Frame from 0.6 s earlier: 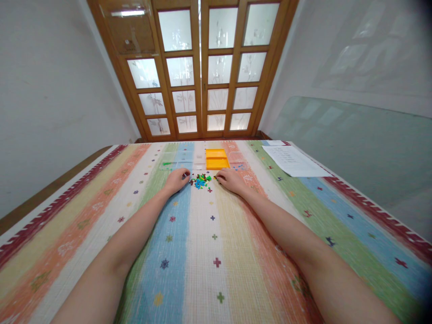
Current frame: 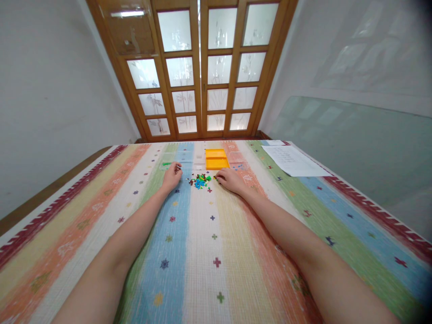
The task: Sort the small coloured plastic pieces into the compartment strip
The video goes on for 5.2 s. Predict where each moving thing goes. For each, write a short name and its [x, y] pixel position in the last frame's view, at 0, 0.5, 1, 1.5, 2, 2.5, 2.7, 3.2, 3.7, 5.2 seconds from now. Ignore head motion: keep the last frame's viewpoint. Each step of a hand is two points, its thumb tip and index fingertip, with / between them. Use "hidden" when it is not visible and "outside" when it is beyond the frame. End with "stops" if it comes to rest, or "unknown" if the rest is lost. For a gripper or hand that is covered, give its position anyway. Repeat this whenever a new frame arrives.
left hand: [180, 172]/[182, 167] [180, 171]/[183, 163] [179, 170]/[179, 160] [180, 169]/[178, 159] [182, 173]/[184, 163] [184, 174]/[188, 169] [184, 174]/[189, 170] [185, 175]/[190, 171] [180, 174]/[184, 174] [186, 178]/[189, 177]
right hand: [218, 178]/[217, 179] [218, 178]/[216, 179] [218, 178]/[216, 179] [217, 178]/[216, 179] [217, 179]/[215, 178] [215, 181]/[213, 181] [214, 180]/[213, 181] [207, 165]/[206, 167] [193, 171]/[192, 172] [222, 160]/[219, 159]

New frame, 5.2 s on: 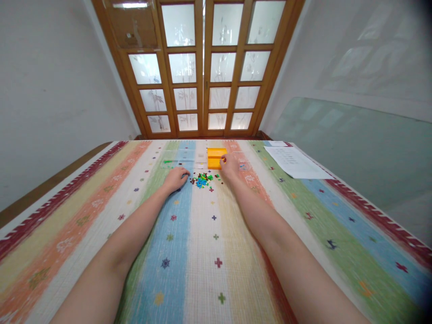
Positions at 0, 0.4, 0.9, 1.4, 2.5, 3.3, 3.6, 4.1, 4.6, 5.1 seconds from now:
small white plastic piece: hidden hidden hidden hidden hidden [199, 172] [220, 162] [226, 162] hidden hidden
left hand: [187, 176]/[191, 176] [190, 180]/[192, 181] [188, 175]/[189, 175] [183, 162]/[183, 163] [185, 167]/[186, 167] [185, 167]/[187, 168] [185, 167]/[187, 168] [185, 167]/[187, 168] [192, 172]/[193, 172] [193, 173]/[193, 174]
right hand: [224, 160]/[221, 158] [210, 165]/[210, 166] [209, 166]/[209, 167] [209, 166]/[208, 168] [193, 180]/[192, 181] [194, 172]/[193, 172] [216, 158]/[214, 158] [223, 158]/[221, 158] [215, 162]/[213, 162] [212, 164]/[210, 164]

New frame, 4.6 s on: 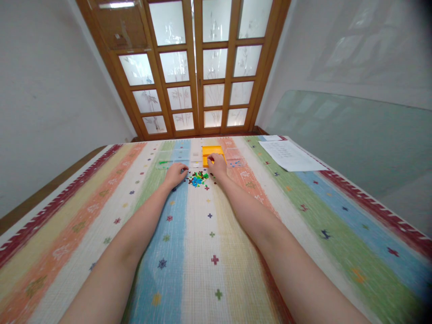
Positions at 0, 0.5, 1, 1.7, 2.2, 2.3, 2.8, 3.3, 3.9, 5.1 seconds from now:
small dark red plastic piece: hidden hidden [189, 173] [182, 164] [179, 164] stops
left hand: [187, 172]/[189, 171] [189, 173]/[189, 174] [190, 173]/[192, 174] [181, 166]/[183, 166] [177, 165]/[177, 157] [177, 165]/[179, 160] [178, 165]/[181, 164] [179, 166]/[183, 165] [178, 167]/[182, 165] [190, 176]/[193, 175]
right hand: [210, 160]/[208, 160] [207, 162]/[205, 162] [206, 162]/[204, 163] [205, 163]/[203, 164] [205, 164]/[203, 164] [204, 164]/[202, 165] [186, 181]/[185, 180] [186, 182]/[186, 181] [192, 170]/[192, 171] [206, 172]/[203, 172]

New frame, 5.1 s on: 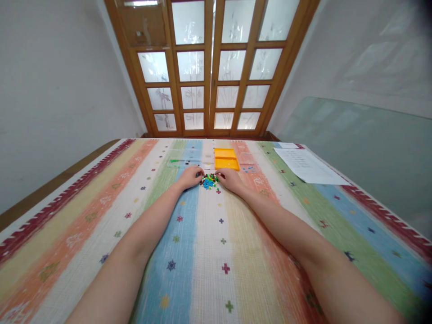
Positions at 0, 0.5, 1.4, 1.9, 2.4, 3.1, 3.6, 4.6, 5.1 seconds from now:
small green plastic piece: hidden [203, 174] [172, 158] [175, 160] hidden hidden hidden hidden hidden
left hand: [201, 176]/[204, 176] [201, 177]/[203, 178] [172, 158]/[173, 157] [175, 158]/[172, 154] [176, 161]/[178, 159] [177, 161]/[179, 159] [177, 162]/[180, 160] [200, 169]/[203, 169] [225, 191]/[230, 189]
right hand: [217, 174]/[214, 174] [219, 174]/[216, 174] [221, 172]/[218, 173] [210, 185]/[207, 186] [208, 188]/[206, 189] [227, 167]/[224, 168] [252, 160]/[250, 156] [226, 171]/[225, 173] [232, 167]/[230, 169]

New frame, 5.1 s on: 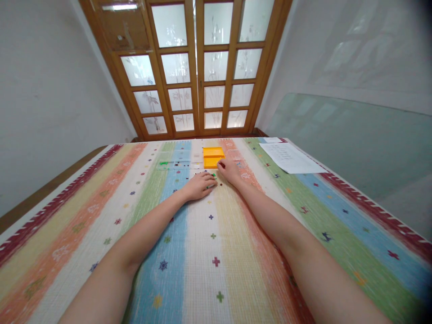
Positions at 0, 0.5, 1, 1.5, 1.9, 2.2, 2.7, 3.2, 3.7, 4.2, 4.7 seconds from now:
left hand: [214, 189]/[219, 187] [219, 195]/[226, 190] [217, 191]/[221, 191] [211, 188]/[212, 188] [209, 185]/[210, 184] [199, 175]/[201, 174] [179, 164]/[179, 162] [193, 169]/[196, 167] [216, 189]/[219, 182] [213, 187]/[218, 183] [213, 186]/[219, 183]

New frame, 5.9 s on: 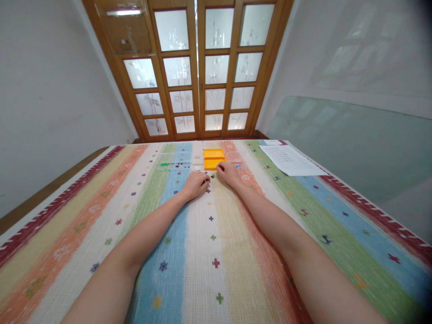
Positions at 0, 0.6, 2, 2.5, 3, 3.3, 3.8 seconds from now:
left hand: [208, 183]/[210, 183] [175, 164]/[176, 164] [212, 187]/[218, 184] [201, 176]/[206, 173] [183, 169]/[185, 162] [185, 174]/[190, 173] [188, 180]/[189, 180]

